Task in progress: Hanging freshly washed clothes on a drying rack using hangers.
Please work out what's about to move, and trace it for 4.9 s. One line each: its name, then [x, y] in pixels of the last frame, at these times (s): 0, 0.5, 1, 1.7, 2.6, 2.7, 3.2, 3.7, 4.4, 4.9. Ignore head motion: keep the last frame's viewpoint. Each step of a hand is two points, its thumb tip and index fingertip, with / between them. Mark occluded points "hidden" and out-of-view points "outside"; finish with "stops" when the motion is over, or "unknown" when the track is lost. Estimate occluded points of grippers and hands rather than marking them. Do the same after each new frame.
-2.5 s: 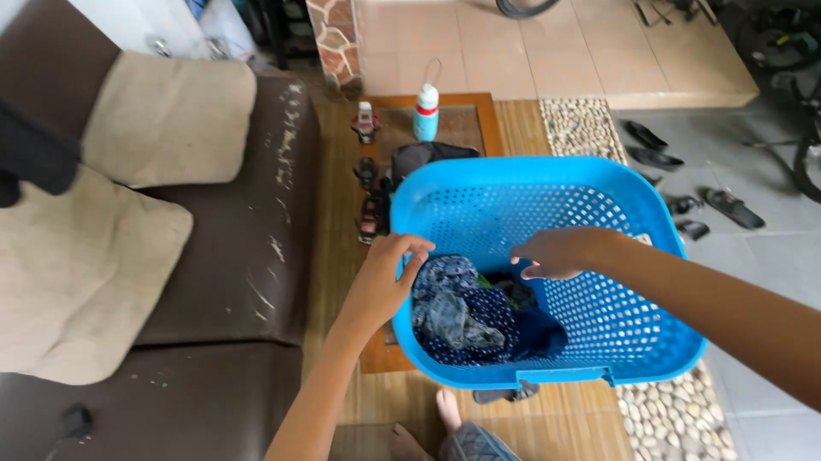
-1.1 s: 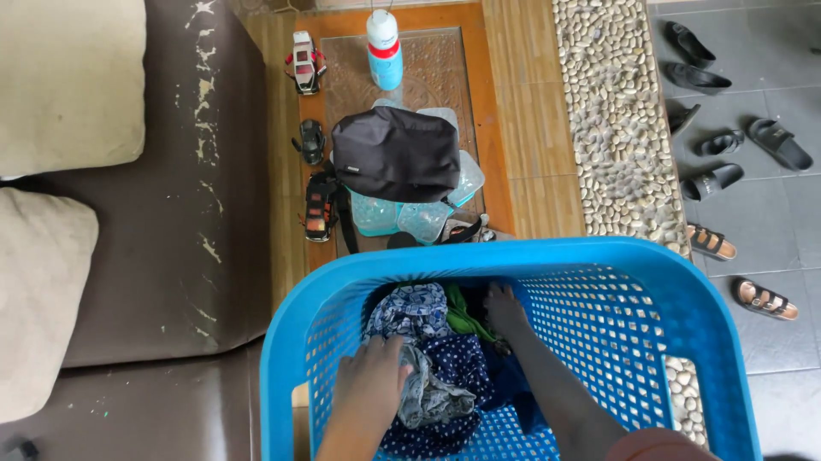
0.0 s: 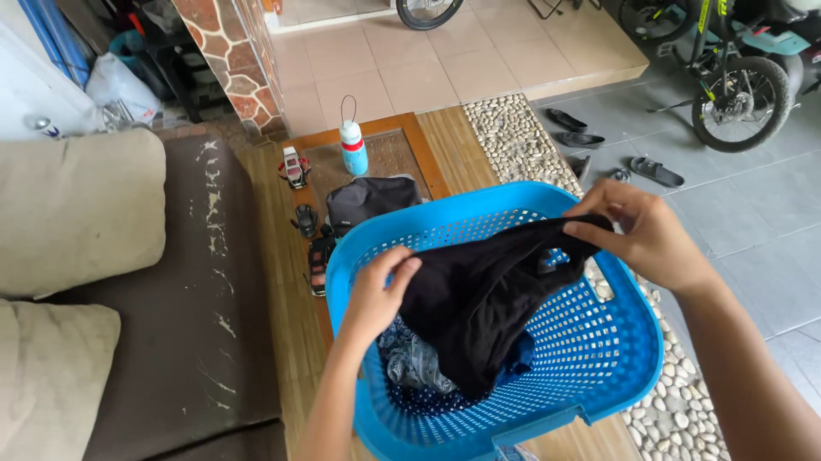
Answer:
black garment: [481, 295] [475, 252] [548, 207] [524, 215] stops
purple floral garment: hidden hidden hidden hidden hidden hidden [401, 370] [417, 377] [485, 372] [456, 295]
dark green garment: hidden hidden hidden hidden hidden hidden hidden [364, 270] [457, 291] [422, 259]
navy polka-dot garment: [423, 398] [423, 398] [423, 398] [423, 398] [426, 375] [424, 351] [424, 345] [424, 345] [426, 340] [429, 336]
grey-blue patterned garment: [413, 359] [413, 359] [413, 359] [413, 359] [437, 315] [463, 324] [444, 284] [444, 284] hidden hidden
left hand: [420, 262]/[415, 259] [424, 269]/[414, 258] [469, 236]/[467, 217] [414, 296]/[412, 290] [381, 293]/[374, 283] [382, 291]/[374, 282] [375, 284]/[364, 271] [370, 284]/[357, 269] [366, 285]/[358, 283] [377, 257]/[373, 279]
right hand: [570, 230]/[566, 217] [600, 191]/[616, 180] [755, 72]/[734, 75] [547, 224]/[536, 201] [423, 352]/[403, 338] [434, 336]/[417, 325] [401, 345]/[393, 337] [403, 351]/[399, 349] [487, 331]/[480, 325] [468, 289]/[454, 266]

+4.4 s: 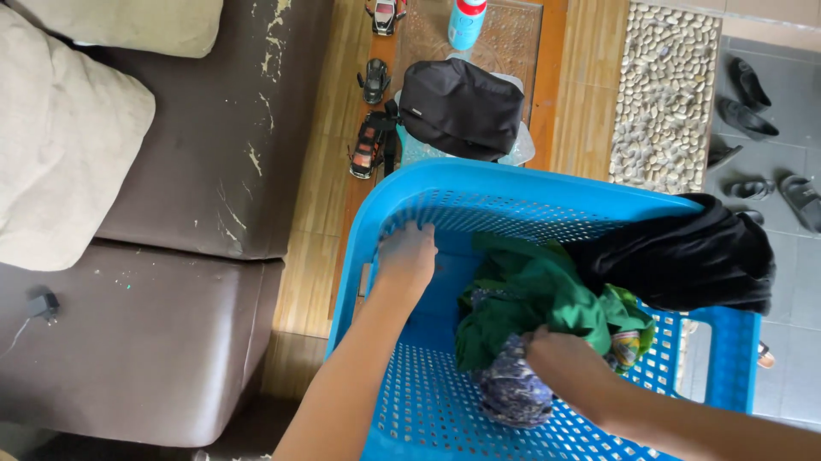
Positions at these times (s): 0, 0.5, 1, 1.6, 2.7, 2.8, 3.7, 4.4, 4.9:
blue plastic laundry basket: [539, 320] [539, 320] [539, 320] [539, 320] [539, 320] [542, 305] [524, 353] [581, 413] outside
purple floral garment: [516, 382] [530, 305] [520, 258] [601, 264] [518, 332] stops
dark green garment: [532, 297] [512, 249] [444, 198] [425, 232] [453, 340] stops
navy polka-dot garment: [481, 355] [498, 383] hidden hidden hidden hidden hidden hidden hidden
left hand: [432, 245]/[423, 236] [464, 231]/[445, 246] [460, 221]/[443, 206] [383, 274]/[366, 287] outside outside outside outside outside
right hand: [546, 357]/[540, 345] [567, 340]/[563, 301] [584, 300]/[611, 268] [788, 407]/[742, 281] outside outside outside outside outside

